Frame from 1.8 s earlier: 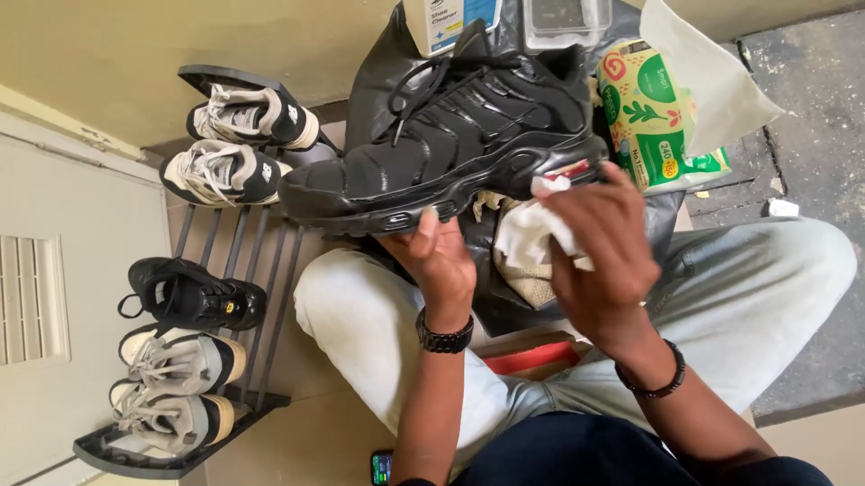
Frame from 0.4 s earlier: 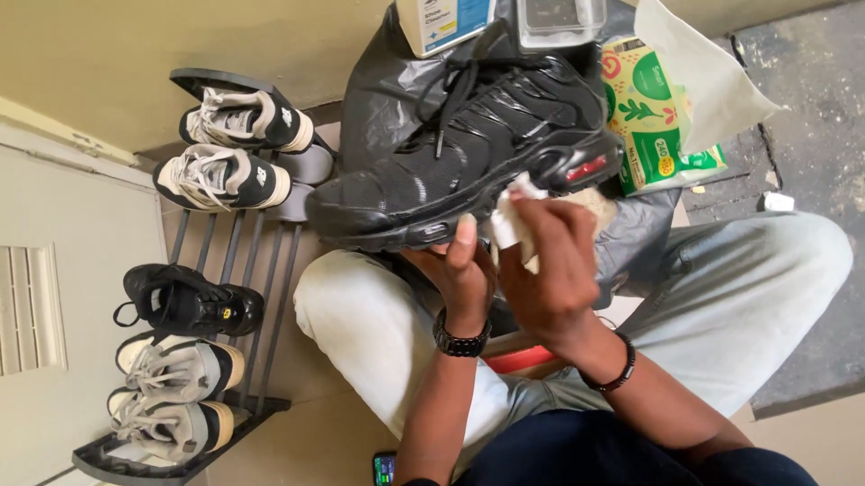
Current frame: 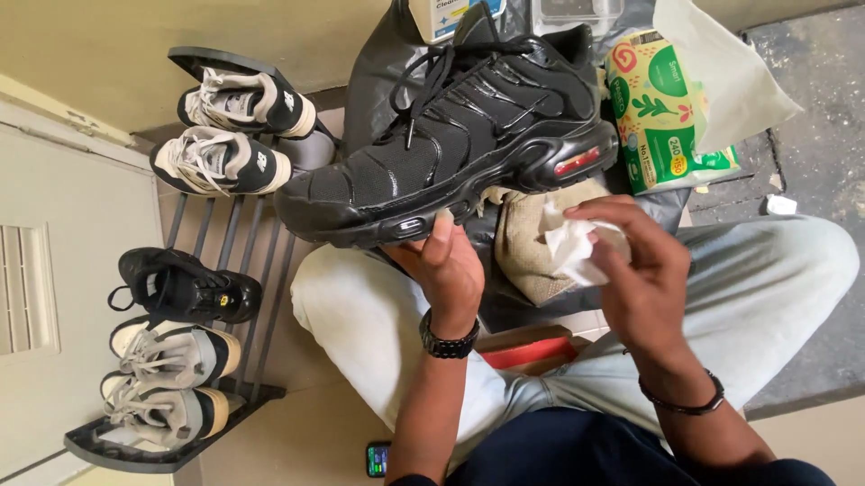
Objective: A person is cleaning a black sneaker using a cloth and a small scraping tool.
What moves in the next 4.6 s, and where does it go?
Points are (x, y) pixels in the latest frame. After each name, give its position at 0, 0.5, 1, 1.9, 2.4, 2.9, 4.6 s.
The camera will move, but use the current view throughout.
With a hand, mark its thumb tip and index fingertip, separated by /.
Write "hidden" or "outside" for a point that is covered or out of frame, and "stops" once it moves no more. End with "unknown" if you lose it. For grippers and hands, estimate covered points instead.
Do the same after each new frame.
black sneaker: (453, 146) (417, 153) (410, 153) (417, 142) (421, 146) (436, 154) (393, 165)
crumpled white tissue: (574, 246) (598, 220) (607, 244) (633, 241) (652, 225) (690, 220) outside
left hand: (451, 202)/(378, 193) (411, 208)/(345, 192) (411, 221)/(354, 197) (414, 214)/(342, 186) (437, 221)/(349, 189) (443, 234)/(390, 198) (302, 241)/(312, 176)
right hand: (592, 240)/(575, 215) (684, 182)/(584, 183) (625, 217)/(608, 211) (647, 208)/(656, 216) (645, 209)/(664, 215) (667, 192)/(673, 185) outside

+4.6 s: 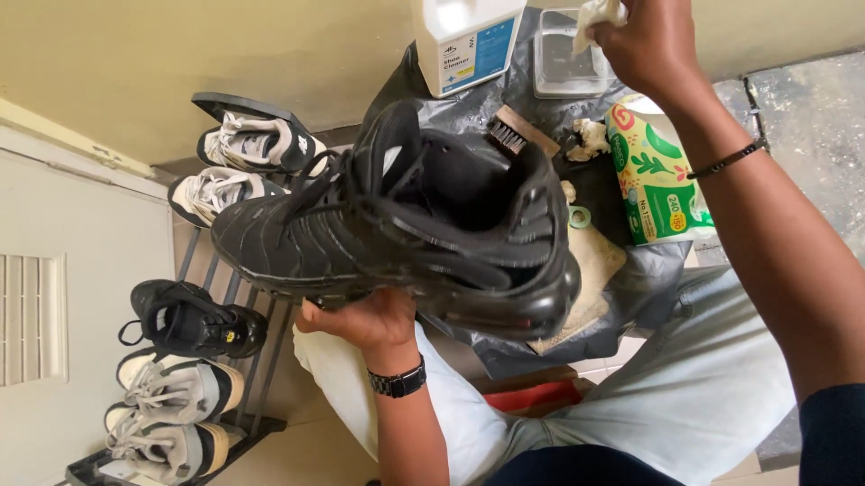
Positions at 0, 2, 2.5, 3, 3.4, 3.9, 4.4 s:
black sneaker: (399, 223) (399, 181) (410, 184) (419, 191) (426, 197) (457, 226) (503, 268)
crumpled white tissue: (597, 19) hidden hidden hidden (643, 21) (549, 242) (587, 364)
left hand: (309, 295)/(321, 233) (393, 236)/(336, 237) (424, 222)/(320, 221) (435, 239)/(346, 216) (446, 247)/(348, 218) (508, 289)/(381, 227) (542, 346)/(416, 267)

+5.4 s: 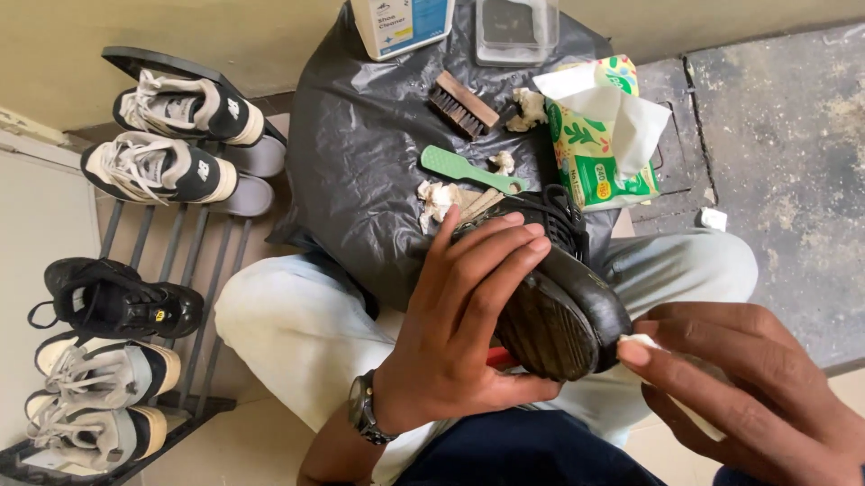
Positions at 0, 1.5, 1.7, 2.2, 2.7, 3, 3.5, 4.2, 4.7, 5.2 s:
black sneaker: (554, 290) (538, 302) (531, 291) (522, 267) (528, 269) (535, 275) (531, 314) (540, 327) (533, 316) (522, 334)
crumpled white tissue: (646, 354) (587, 384) (600, 388) (615, 392) (610, 295) (601, 349) (617, 306) (629, 361) (633, 380) (592, 324)
left hand: (578, 378)/(540, 252) (553, 407)/(529, 274) (544, 410)/(524, 273) (532, 393)/(511, 244) (554, 380)/(528, 239) (559, 381)/(534, 243) (566, 413)/(505, 244) (547, 452)/(531, 271) (535, 450)/(505, 267) (526, 454)/(493, 269)
right hand: (637, 380)/(634, 340) (676, 463)/(590, 402) (639, 444)/(585, 366) (665, 412)/(582, 349) (603, 317)/(553, 268) (630, 377)/(582, 322) (606, 326)/(553, 277) (624, 365)/(571, 324) (656, 405)/(570, 356) (589, 336)/(532, 315)

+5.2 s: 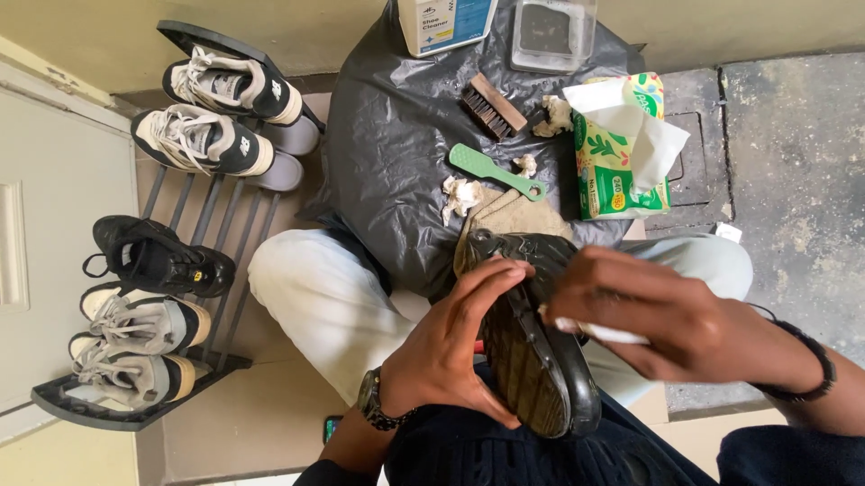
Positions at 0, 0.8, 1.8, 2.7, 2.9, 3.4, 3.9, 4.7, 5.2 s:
black sneaker: (534, 331) (531, 320) (525, 351) (534, 354) (530, 352) (516, 367) (510, 338) (514, 237) (499, 245)
crumpled white tissue: (595, 329) (661, 338) (554, 323) (546, 425) (538, 422) (512, 323) (528, 373) (519, 294) (516, 251)
left hand: (526, 428)/(515, 273) (516, 424)/(508, 274) (515, 442)/(508, 295) (526, 448)/(513, 307) (526, 431)/(501, 301) (510, 443)/(492, 297) (502, 424)/(485, 280) (518, 303)/(474, 182) (504, 291)/(467, 172)
right hand: (591, 339)/(545, 316) (671, 358)/(599, 366) (569, 349)/(526, 301) (577, 464)/(565, 449) (564, 427)/(556, 432) (554, 315)/(513, 331) (562, 418)/(541, 391) (521, 300)/(532, 310) (577, 249)/(524, 254)

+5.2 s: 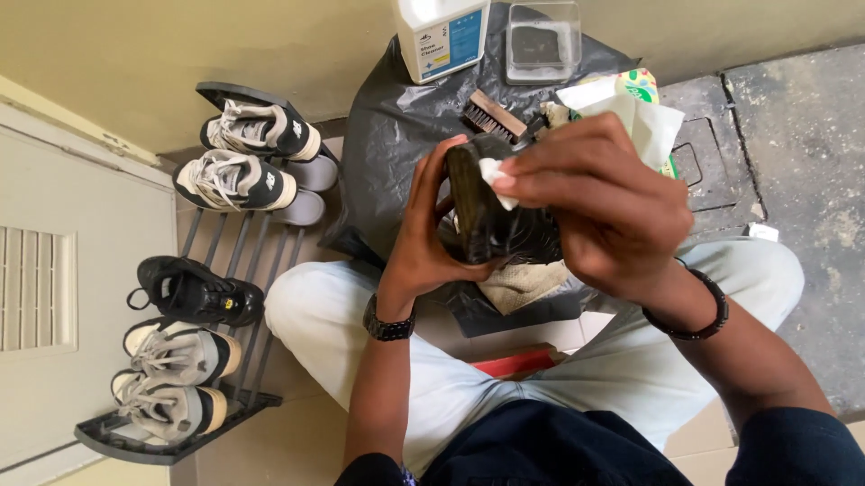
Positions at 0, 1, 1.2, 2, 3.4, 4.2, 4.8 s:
black sneaker: (497, 209) (468, 242) (467, 248) (466, 267) (461, 236) (466, 221) (454, 206)
crumpled white tissue: (500, 181) (577, 233) (551, 203) (480, 189) (451, 253) (442, 256) (465, 265)
left hand: (508, 257)/(459, 142) (441, 231)/(432, 185) (436, 230)/(431, 190) (445, 242)/(438, 206) (427, 230)/(425, 192) (432, 244)/(411, 175) (451, 266)/(391, 157)
right hand: (556, 172)/(507, 181) (545, 241)/(569, 207) (529, 210)/(565, 171) (473, 208)/(462, 177) (459, 282)/(451, 255) (453, 285)/(450, 266) (501, 272)/(465, 254)

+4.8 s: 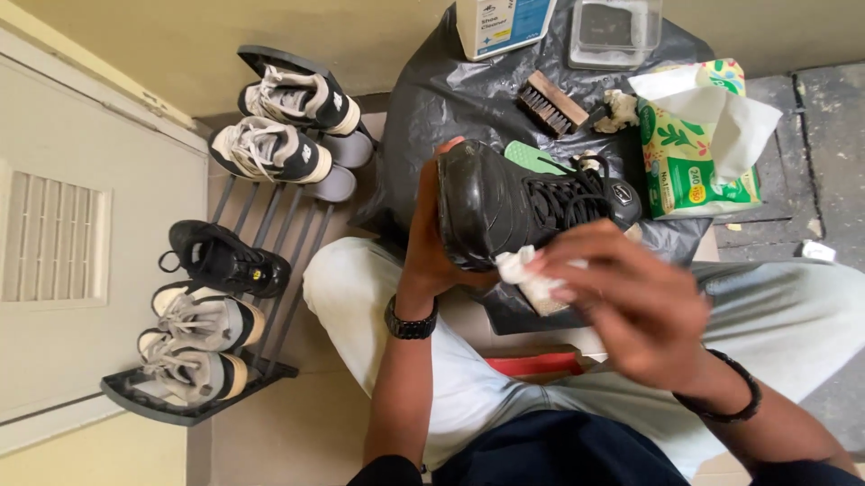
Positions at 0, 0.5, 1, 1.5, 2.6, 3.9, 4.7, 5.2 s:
black sneaker: (520, 205) (509, 203) (499, 176) (479, 159) (477, 164) (509, 157) (579, 223) (622, 219)
crumpled white tissue: (534, 275) (589, 235) (647, 176) (620, 210) (571, 184) (640, 194) (629, 312) hidden
left hand: (510, 272)/(454, 145) (509, 271)/(433, 138) (469, 204)/(395, 132) (416, 175)/(368, 169) (465, 176)/(365, 177) (423, 168)/(380, 156) (537, 159)/(546, 111) (603, 177)/(603, 138)
right hand: (575, 287)/(535, 263) (609, 262)/(599, 219) (656, 197)/(664, 145) (613, 228)/(635, 192) (574, 191)/(559, 182) (659, 183)/(636, 168) (573, 340)/(615, 254) (604, 322)/(579, 297)

